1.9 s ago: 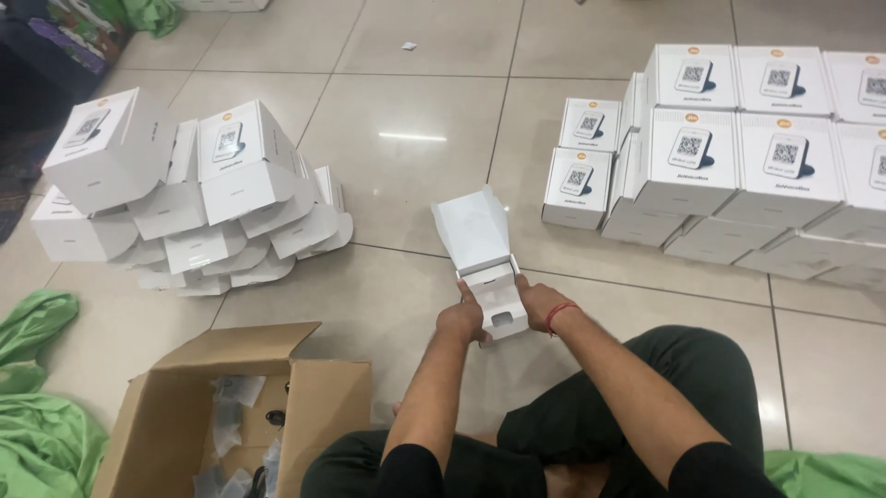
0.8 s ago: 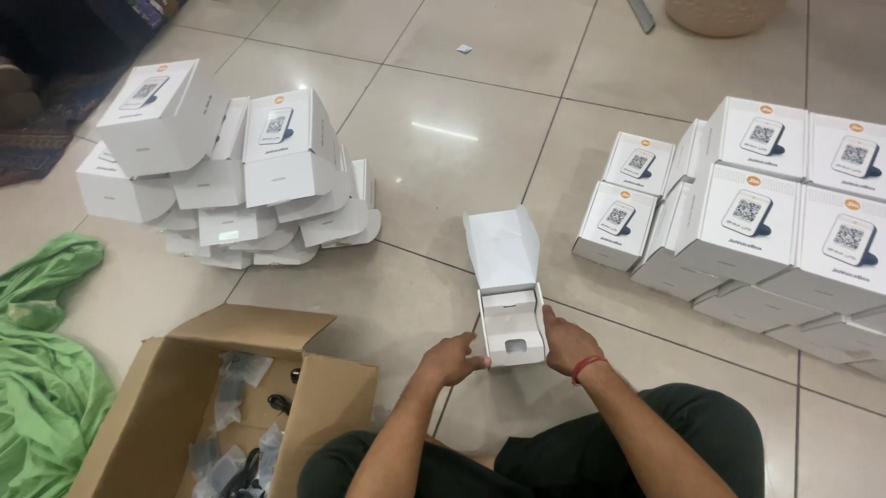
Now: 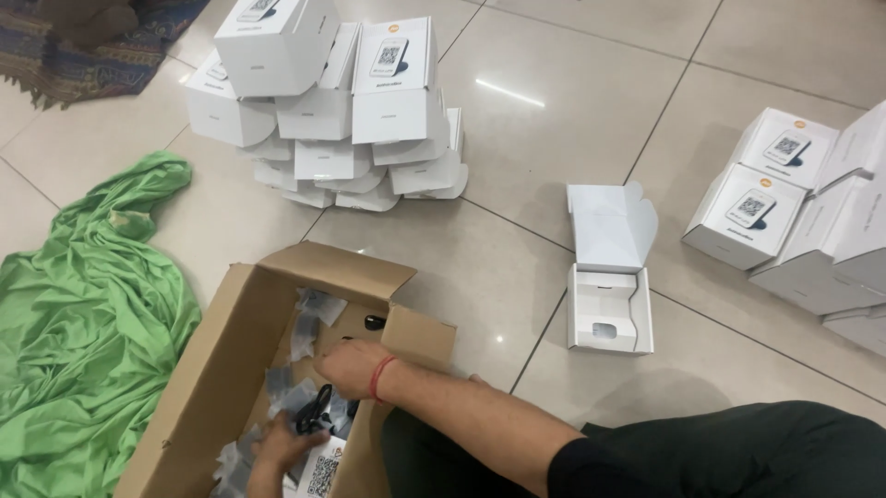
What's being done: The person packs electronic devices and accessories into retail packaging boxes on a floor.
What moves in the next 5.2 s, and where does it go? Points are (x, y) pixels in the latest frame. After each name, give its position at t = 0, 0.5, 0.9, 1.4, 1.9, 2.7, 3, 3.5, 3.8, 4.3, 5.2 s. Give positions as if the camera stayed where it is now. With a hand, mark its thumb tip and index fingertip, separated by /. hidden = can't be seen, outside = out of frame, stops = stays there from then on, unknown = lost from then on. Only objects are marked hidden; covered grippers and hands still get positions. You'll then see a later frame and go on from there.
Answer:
white JioVoiceBox retail box: (609, 304) (609, 304) (609, 304) (609, 304) (609, 304) (602, 302) (603, 295) (599, 315) (595, 308) (590, 306) (597, 341)
coiled black cable: (374, 322) (353, 339) (317, 323) (631, 286) (656, 273) (634, 277) (637, 272) (638, 291) (638, 291) (638, 291) hidden
power adapter in translucent wrap: hidden (311, 375) (324, 374) (323, 378) (540, 282) (604, 282) (608, 285) (600, 302) (600, 302) (600, 302) hidden
left hand: (327, 436)/(287, 412) (344, 410)/(299, 377) (349, 399)/(314, 385) (328, 392)/(309, 362) (522, 303)/(515, 265) (589, 303)/(580, 261) (593, 311)/(590, 281) (586, 280)/(555, 243) (571, 276)/(571, 251) (570, 279)/(576, 254) (584, 293)/(569, 273)
right hand: (340, 378)/(332, 372) (349, 345)/(345, 337) (338, 335)/(332, 333) (633, 303)/(636, 297) (660, 286)/(660, 277) (644, 287)/(642, 273) (646, 299)/(632, 283) (636, 297)/(669, 246) (637, 290)/(657, 241) (637, 293)/(633, 274) (632, 294)/(632, 273)

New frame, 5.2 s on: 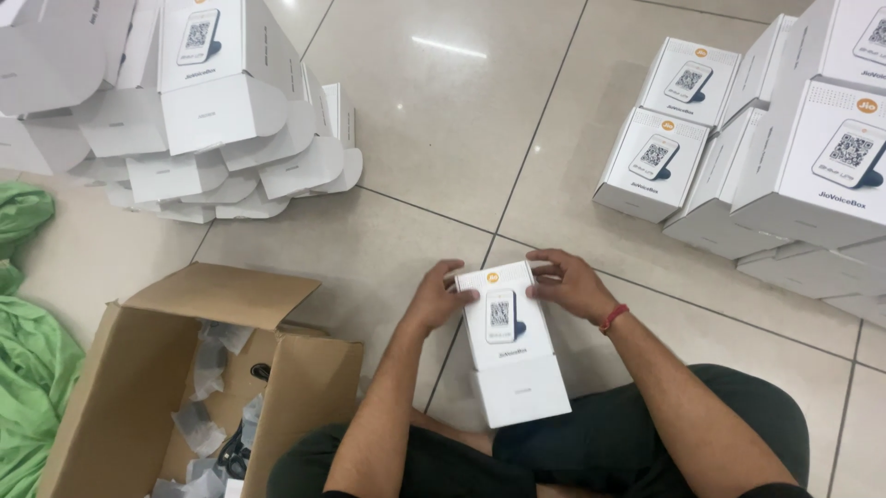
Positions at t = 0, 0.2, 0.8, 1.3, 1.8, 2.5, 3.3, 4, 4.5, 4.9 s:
white JioVoiceBox retail box: (509, 332) (506, 321) (494, 293) (497, 285) (497, 286) (499, 285) (501, 283) (502, 266) (501, 278) (516, 258)
left hand: (480, 290)/(467, 268) (478, 286)/(456, 268) (472, 293)/(443, 285) (472, 291)/(463, 308) (472, 290)/(460, 300) (491, 330)/(464, 276) (488, 321)/(456, 256) (483, 304)/(464, 265) (483, 278)/(460, 251) (480, 313)/(489, 274)
right hand: (526, 286)/(529, 259) (523, 293)/(532, 259) (523, 308)/(545, 270) (518, 322)/(529, 294) (517, 326)/(538, 298) (516, 324)/(530, 298) (522, 346)/(540, 262) (523, 328)/(533, 277) (524, 280)/(532, 245) (501, 314)/(542, 271)

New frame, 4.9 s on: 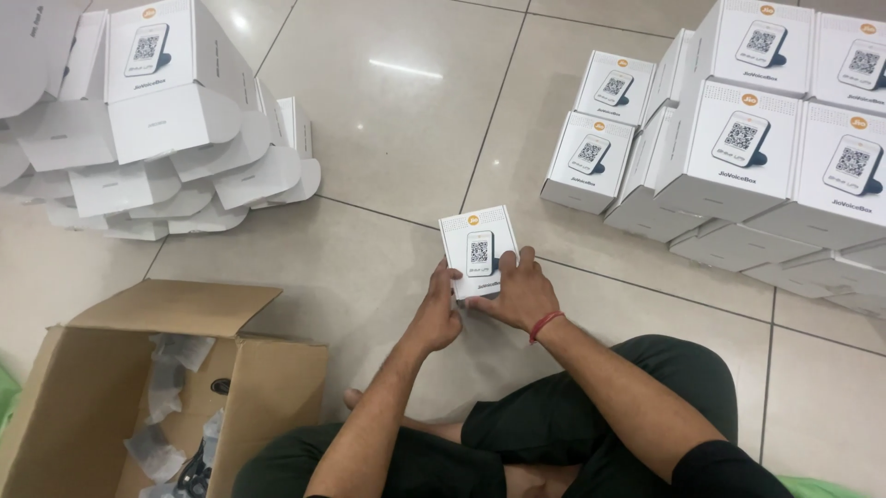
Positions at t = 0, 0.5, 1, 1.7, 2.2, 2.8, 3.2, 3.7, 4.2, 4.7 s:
white JioVoiceBox retail box: (480, 255) (493, 221) (633, 40) (637, 88) stops
white JioVoiceBox retail box: (169, 77) (169, 77) (169, 77) (169, 77) (182, 93) (313, 142) (484, 286) (470, 276) (457, 275) (471, 263)
left hand: (448, 308)/(455, 270) (365, 296)/(354, 261) (376, 289)/(361, 258) (376, 290)/(356, 260) (358, 276)/(333, 252) (343, 258)/(326, 240) (444, 303)/(423, 271) (439, 281)/(415, 278) (422, 265)/(423, 285) (438, 291)/(421, 265)
right hand: (468, 306)/(505, 264) (487, 260)/(523, 222) (590, 63)/(671, 36) (440, 49)/(471, 50) (213, 68)/(258, 83) (375, 141)/(372, 148) (494, 286)/(517, 251) (508, 353)/(472, 259) (499, 321)/(476, 291) (504, 257)/(504, 254)

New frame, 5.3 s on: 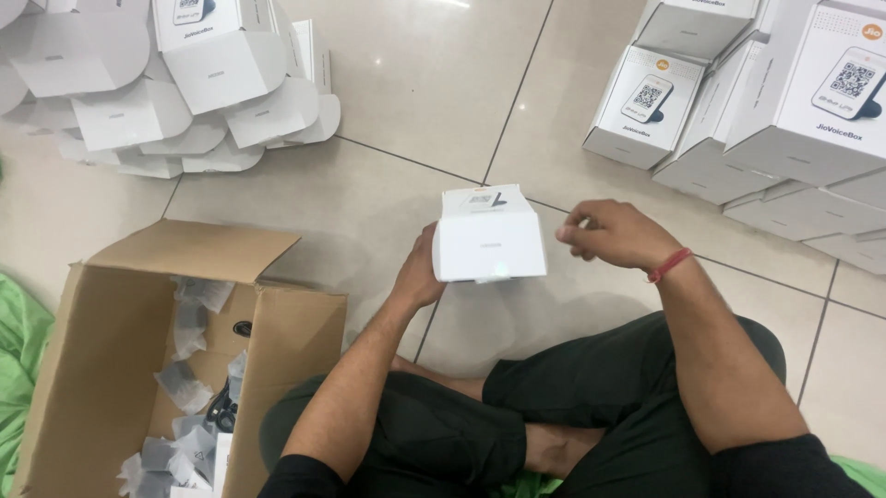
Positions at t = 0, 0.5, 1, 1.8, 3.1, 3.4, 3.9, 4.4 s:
white JioVoiceBox retail box: (487, 238) (484, 233) (488, 232) (500, 240) (497, 240) (497, 245) (508, 245) (504, 232)
coiled black cable: (242, 329) (242, 329) (242, 329) (242, 329) (242, 329) (242, 329) (242, 329) (273, 316)
left hand: (455, 255)/(440, 226) (460, 262)/(449, 220) (464, 276)/(445, 208) (470, 281)/(457, 215) (466, 285)/(459, 229) (465, 286)/(460, 218) (463, 282)/(457, 228) (221, 326)/(185, 310)
right hand: (562, 225)/(573, 226) (565, 212)/(556, 185) (524, 232)/(517, 213) (531, 262)/(510, 221) (514, 203)/(526, 196) (505, 249)/(496, 220) (504, 238)/(508, 202) (233, 332)/(221, 321)

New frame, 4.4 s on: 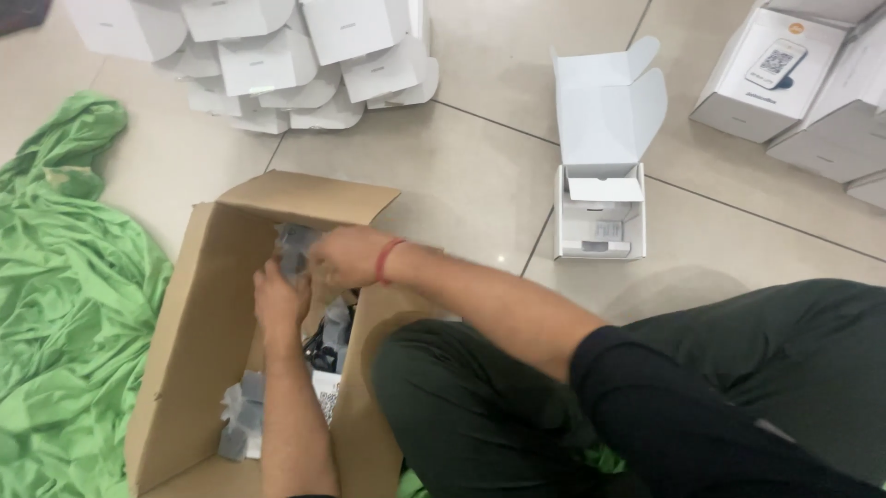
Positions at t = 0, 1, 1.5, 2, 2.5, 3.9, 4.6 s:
white JioVoiceBox retail box: (599, 208) (599, 208) (599, 208) (602, 178) (597, 181) (603, 182) (601, 174)
coiled black cable: (382, 260) (457, 234) (621, 211) (600, 208) (597, 209) hidden hidden
power adapter in translucent wrap: (291, 260) (300, 284) (602, 195) (587, 188) (581, 195) hidden hidden
left hand: (307, 277)/(275, 259) (322, 296)/(296, 268) (571, 218)/(584, 219) (574, 212)/(569, 178) (562, 220)/(555, 212) (579, 243)/(583, 231) (562, 238)/(568, 238)
right hand: (330, 278)/(318, 267) (470, 252)/(467, 249) (640, 215)/(636, 206) (629, 216)/(622, 208) (623, 197)/(623, 194) (628, 219)/(627, 216) (616, 200)/(620, 199)

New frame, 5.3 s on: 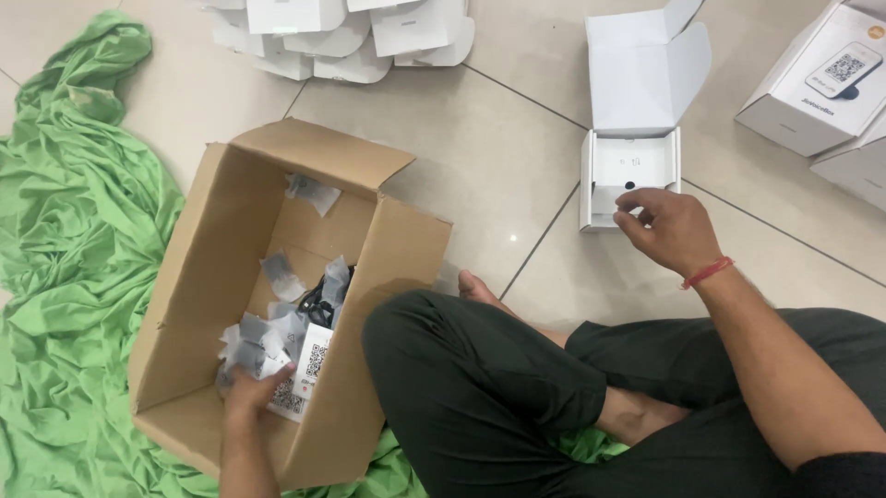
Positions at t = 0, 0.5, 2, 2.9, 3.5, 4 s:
white JioVoiceBox retail box: (630, 173) (630, 173) (606, 170) (599, 196) (567, 195) (576, 194)
white QR code card: (287, 393) (312, 295) (603, 175) (597, 201) (597, 201) hidden
left hand: (292, 368)/(234, 362) (319, 259)/(273, 253) (561, 214)/(570, 198) (559, 211)/(544, 151) (537, 185)/(541, 152) (530, 185)/(535, 167)
right hand: (621, 215)/(622, 204) (632, 221)/(632, 208) (613, 192)/(631, 173) (632, 179)/(660, 117) (612, 209)/(614, 155) (626, 196)/(620, 153)

